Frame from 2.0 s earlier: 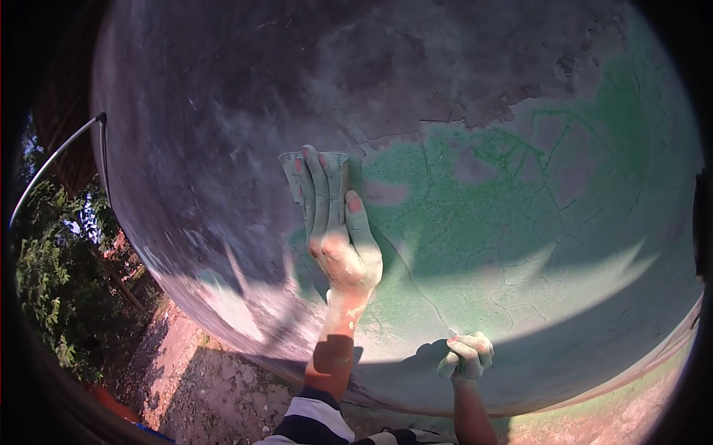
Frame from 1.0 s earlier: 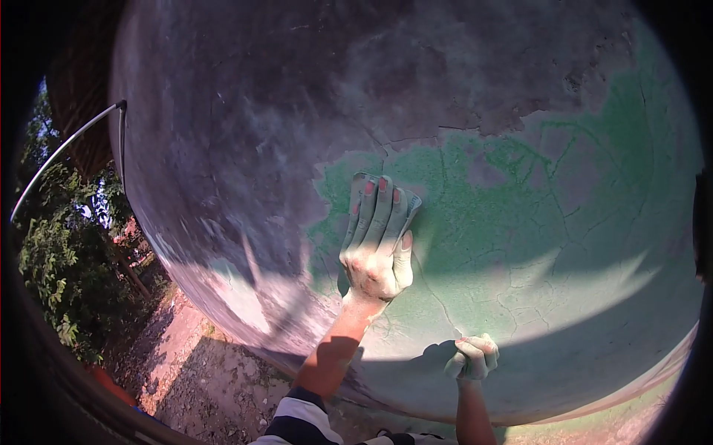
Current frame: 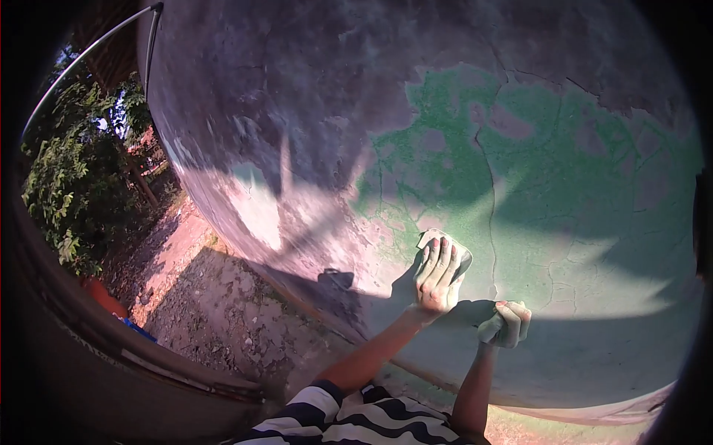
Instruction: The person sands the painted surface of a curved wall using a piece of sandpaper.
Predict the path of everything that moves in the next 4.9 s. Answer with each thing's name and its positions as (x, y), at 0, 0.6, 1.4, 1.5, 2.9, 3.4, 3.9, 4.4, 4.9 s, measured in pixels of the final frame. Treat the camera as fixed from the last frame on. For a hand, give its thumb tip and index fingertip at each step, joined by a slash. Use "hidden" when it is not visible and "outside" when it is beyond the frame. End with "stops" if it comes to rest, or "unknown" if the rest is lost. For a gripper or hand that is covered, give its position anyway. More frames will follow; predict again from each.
folded piece of sandpaper: (444, 251) (450, 271) (491, 67) (495, 62) (411, 105) (449, 86) (397, 161) (397, 200) (454, 131)
left hand: (460, 274)/(454, 244) (442, 278)/(444, 267) (375, 221)/(358, 193) (372, 224)/(352, 196) (366, 243)/(354, 226) (387, 247)/(357, 225) (369, 250)/(358, 233) stops
right hand: (500, 312)/(497, 306) (444, 281)/(457, 235) (457, 89)/(496, 37) (451, 76)/(510, 30) (413, 131)/(403, 94) (436, 111)/(454, 72) (394, 180)/(396, 145) (396, 220)/(394, 191) (438, 143)/(460, 103)

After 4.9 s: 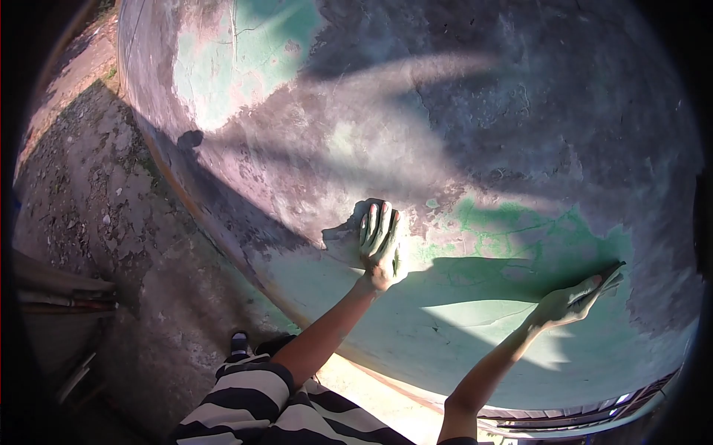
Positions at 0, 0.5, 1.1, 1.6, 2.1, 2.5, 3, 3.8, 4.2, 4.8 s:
folded piece of sandpaper: (607, 278) (551, 239) (472, 246) (556, 221) (635, 257) (640, 262) (626, 241) (577, 224) (602, 229) (467, 218)
right hand: (601, 277)/(617, 264) (530, 248)/(555, 229) (454, 261)/(460, 235) (537, 233)/(554, 207) (609, 251)/(628, 236) (627, 262)/(643, 253) (601, 242)/(621, 224) (549, 231)/(568, 207) (559, 233)/(582, 209) (453, 250)/(455, 215)

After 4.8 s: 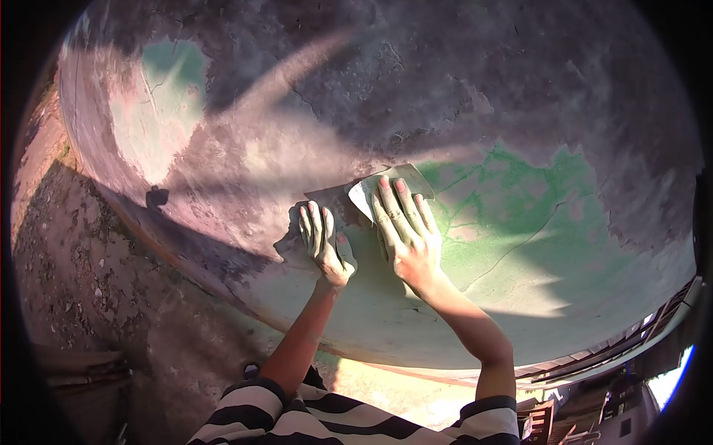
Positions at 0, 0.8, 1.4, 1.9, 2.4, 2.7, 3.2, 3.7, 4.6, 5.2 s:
folded piece of sandpaper: (390, 192) (571, 172) (514, 216) (573, 208) (578, 193) (473, 207) (423, 215) (431, 198) (378, 208) (424, 187)
left hand: (340, 235)/(323, 207) (334, 238)/(325, 206) (402, 175)/(408, 133) (610, 120)/(618, 121) (612, 125)/(605, 121) (602, 118)/(599, 115) (595, 129)/(584, 124) (597, 125)/(584, 120) (595, 114)/(574, 105) (604, 126)/(579, 115)
right hand: (387, 228)/(375, 193) (544, 187)/(564, 161) (490, 237)/(504, 213) (552, 226)/(573, 211) (554, 186)/(581, 175) (438, 202)/(471, 185) (392, 213)/(416, 187) (401, 194)/(428, 166) (356, 215)/(369, 188) (408, 198)/(424, 171)

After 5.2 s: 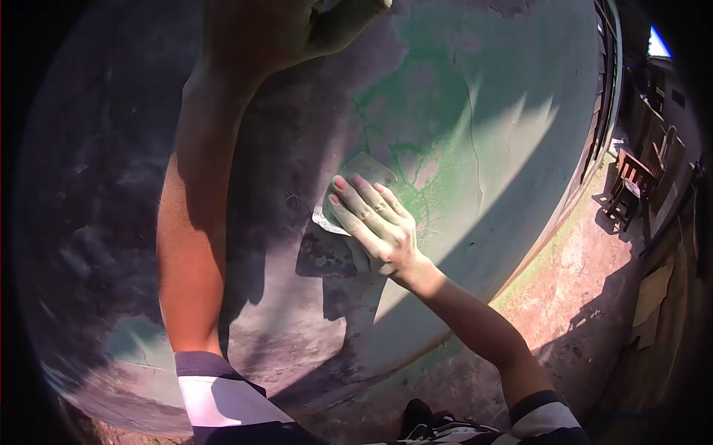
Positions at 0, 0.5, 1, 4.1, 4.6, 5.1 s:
folded piece of sandpaper: (353, 195) (348, 132) (346, 143) hidden hidden (411, 232)
right hand: (356, 215)/(336, 187) (340, 196)/(327, 148) (343, 202)/(331, 152) unknown

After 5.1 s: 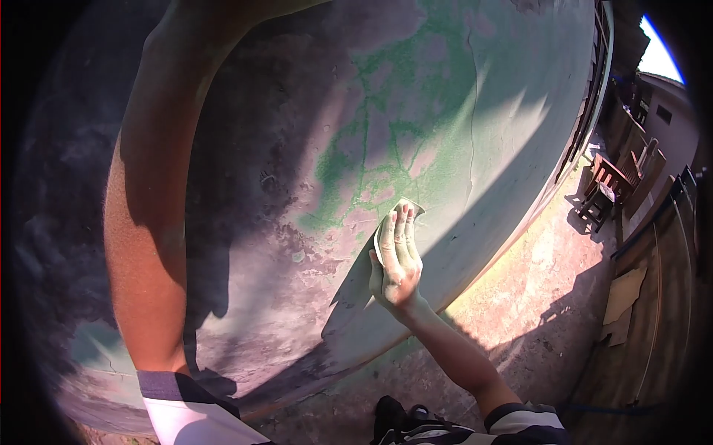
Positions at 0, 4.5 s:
folded piece of sandpaper: (398, 225) (374, 289)
right hand: (380, 247)/(391, 211) (367, 304)/(370, 276)

